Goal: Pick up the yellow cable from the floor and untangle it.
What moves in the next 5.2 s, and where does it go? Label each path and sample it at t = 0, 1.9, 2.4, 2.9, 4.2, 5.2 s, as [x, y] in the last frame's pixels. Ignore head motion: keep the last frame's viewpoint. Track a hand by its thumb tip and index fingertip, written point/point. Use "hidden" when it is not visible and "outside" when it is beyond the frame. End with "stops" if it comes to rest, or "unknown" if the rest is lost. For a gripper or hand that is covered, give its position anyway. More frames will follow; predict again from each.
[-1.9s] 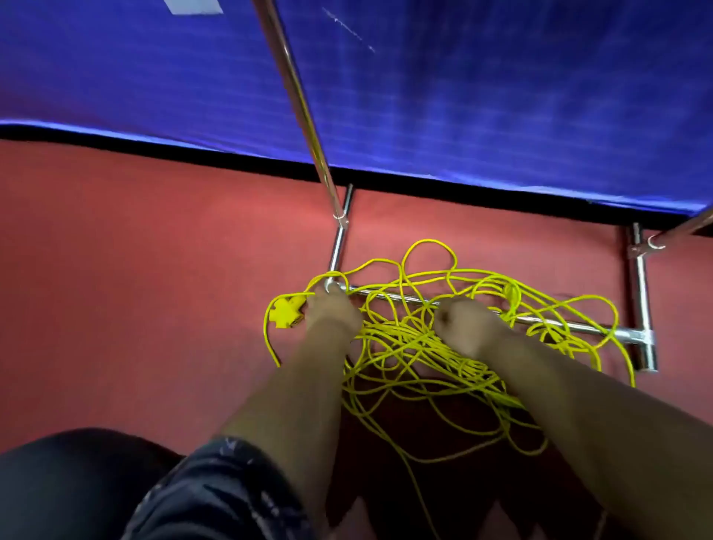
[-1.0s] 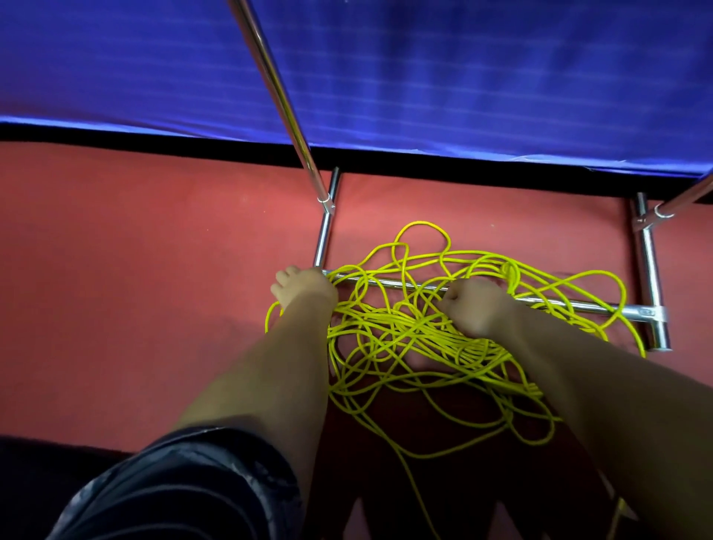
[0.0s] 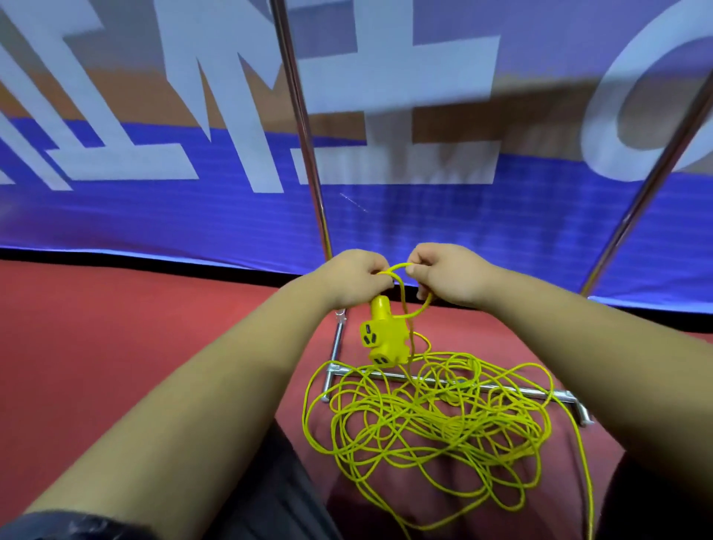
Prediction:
yellow extension cable: [426, 406] [440, 402] [433, 407] [432, 412] [445, 416] [444, 408]
left hand: [389, 280]/[380, 287] [428, 237]/[395, 270] [406, 255]/[375, 290] [402, 285]/[402, 292] [420, 228]/[410, 259] [348, 210]/[358, 225]

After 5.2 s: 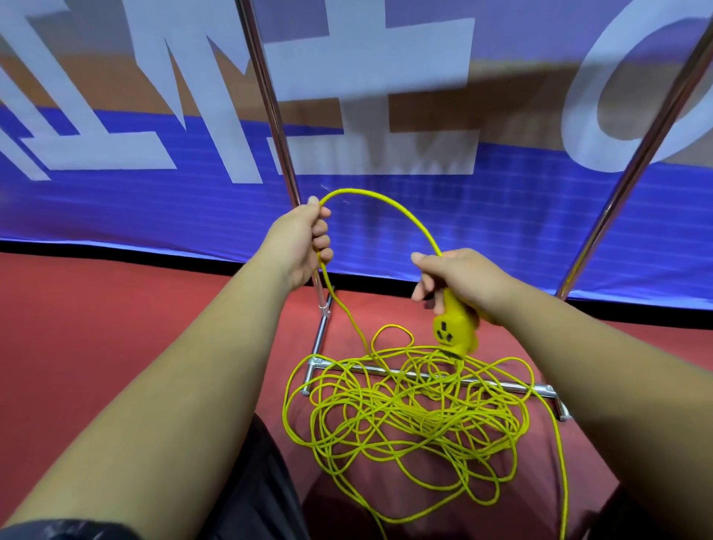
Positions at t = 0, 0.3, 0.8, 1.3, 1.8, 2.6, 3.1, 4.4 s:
yellow extension cable: [408, 403] [408, 402] [419, 404] [414, 392] [369, 361] [388, 380] [390, 365] [390, 388]
left hand: [315, 199]/[326, 216] [346, 197]/[357, 212] [392, 324]/[413, 315] [368, 240]/[377, 260] [306, 123]/[332, 147] [374, 301]/[395, 293] [386, 226]/[393, 232] [353, 267]/[362, 287]
right hand: [413, 259]/[424, 290] [378, 304]/[375, 297] [391, 236]/[385, 254] [442, 246]/[444, 280] [410, 250]/[398, 275] [392, 242]/[387, 258] [411, 270]/[422, 282] [443, 218]/[431, 226]

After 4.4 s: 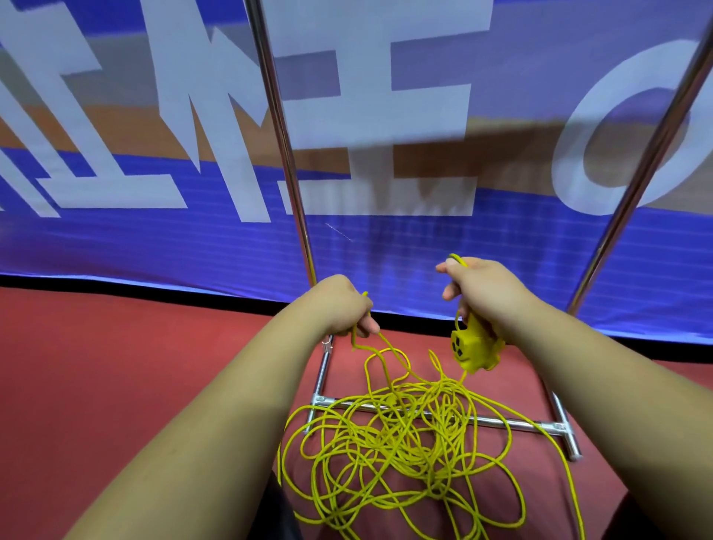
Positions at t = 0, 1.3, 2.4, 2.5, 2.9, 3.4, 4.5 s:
yellow extension cable: [403, 429] [405, 423] [406, 429] [406, 424] [414, 418] [417, 410] [448, 413]
left hand: [365, 305]/[374, 326] [371, 270]/[387, 284] [400, 327]/[414, 300] [403, 316]/[407, 314] [418, 315]/[422, 289] [391, 254]/[399, 261] [417, 377]/[415, 391]
right hand: [450, 260]/[438, 266] [427, 275]/[419, 290] [406, 278]/[404, 295] [416, 271]/[418, 287] [445, 241]/[439, 260] [442, 261]/[450, 276] [535, 195]/[517, 208]

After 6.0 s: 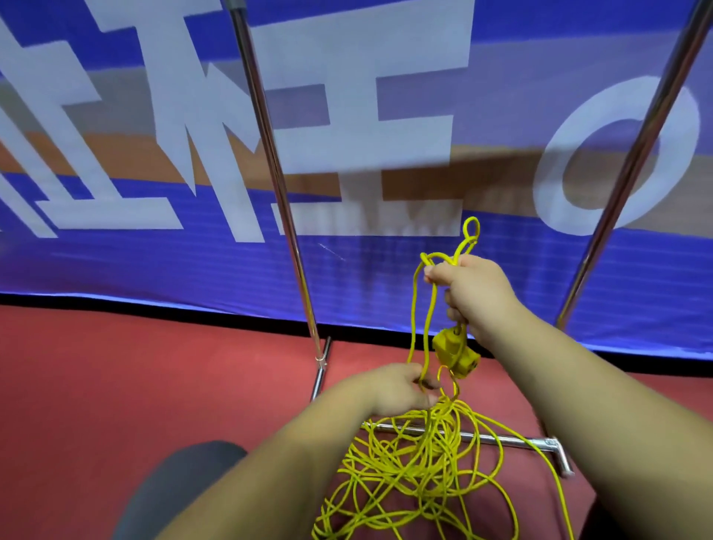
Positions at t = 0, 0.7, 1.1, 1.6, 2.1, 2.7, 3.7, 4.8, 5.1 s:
yellow extension cable: [429, 434] [399, 397] [381, 372] [380, 425] [387, 439] [376, 417] [386, 425] [379, 434] [378, 437]
left hand: [434, 397]/[436, 387] [355, 229]/[369, 243] [360, 180]/[371, 196] [341, 231]/[359, 241] [398, 401]/[384, 363] [296, 327]/[303, 326] [395, 334]/[390, 340] [316, 302]/[324, 293] [316, 291]/[321, 294]
right hand: [427, 273]/[435, 277] [471, 258]/[474, 278] [460, 240]/[463, 252] [374, 330]/[382, 339] [407, 281]/[411, 287] [502, 238]/[505, 253] [461, 246]/[454, 267] [469, 300]/[466, 313] [472, 279]/[474, 297]

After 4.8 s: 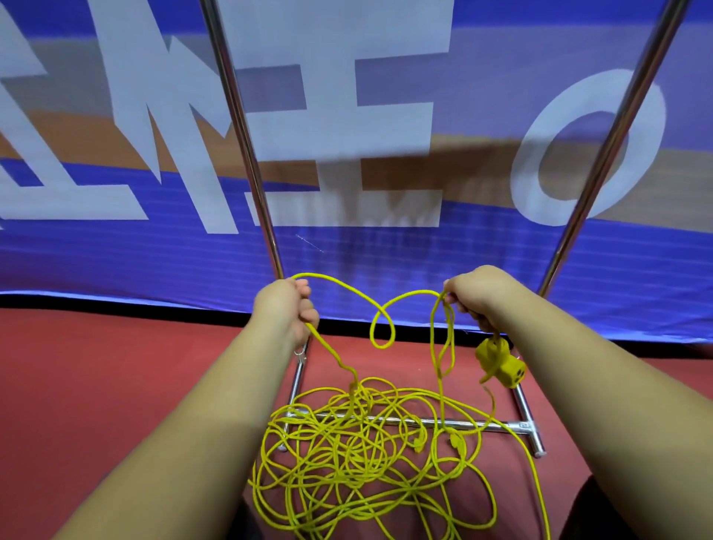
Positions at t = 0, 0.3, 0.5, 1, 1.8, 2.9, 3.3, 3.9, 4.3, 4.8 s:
yellow extension cable: [362, 429] [361, 431] [362, 432] [373, 430] [369, 433] [382, 442] [374, 436] [382, 442] [376, 438] [368, 439]
left hand: [295, 296]/[304, 286] [294, 285]/[300, 287] [335, 309]/[338, 312] [348, 423]/[322, 411] [322, 353]/[307, 343] [437, 356]/[415, 322] [325, 324]/[335, 325] [402, 392]/[426, 383] [380, 356]/[349, 363] [299, 362]/[278, 370]
right hand: [451, 290]/[448, 304] [454, 269]/[456, 287] [420, 258]/[430, 291] [427, 233]/[420, 265] [433, 241]/[437, 272] [411, 279]/[387, 274] [443, 305]/[437, 314] [438, 309]/[427, 323] [463, 304]/[453, 321] [489, 278]/[475, 281]

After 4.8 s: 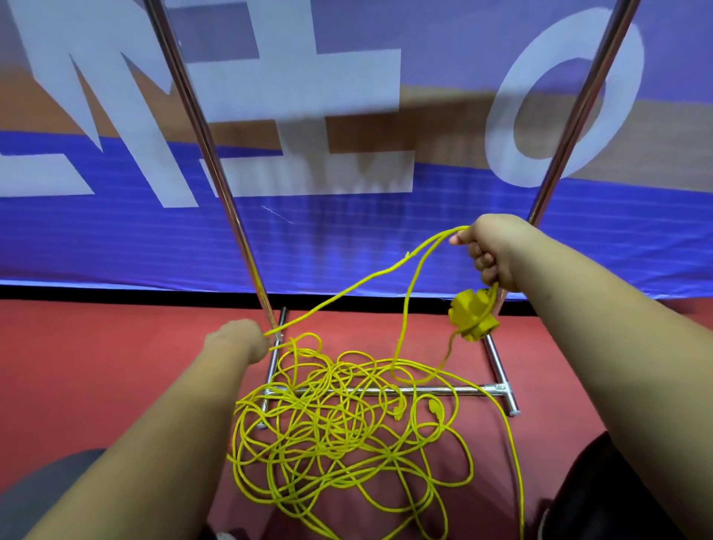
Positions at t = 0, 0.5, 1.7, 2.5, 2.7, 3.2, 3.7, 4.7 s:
yellow extension cable: [343, 412] [335, 412] [331, 408] [337, 408] [336, 409] [334, 412] [324, 418] [332, 408]
left hand: [271, 339]/[249, 348] [297, 314]/[309, 313] [323, 270]/[317, 282] [366, 348]/[366, 346] [335, 367]/[328, 376] [319, 322]/[320, 320] [351, 288]/[336, 291] [308, 275]/[298, 288]
right hand: [462, 241]/[449, 245] [438, 228]/[434, 234] [326, 291]/[335, 273] [380, 227]/[378, 229] [397, 229]/[397, 230] [435, 233]/[434, 245] [375, 261]/[369, 276] [343, 276]/[363, 290]

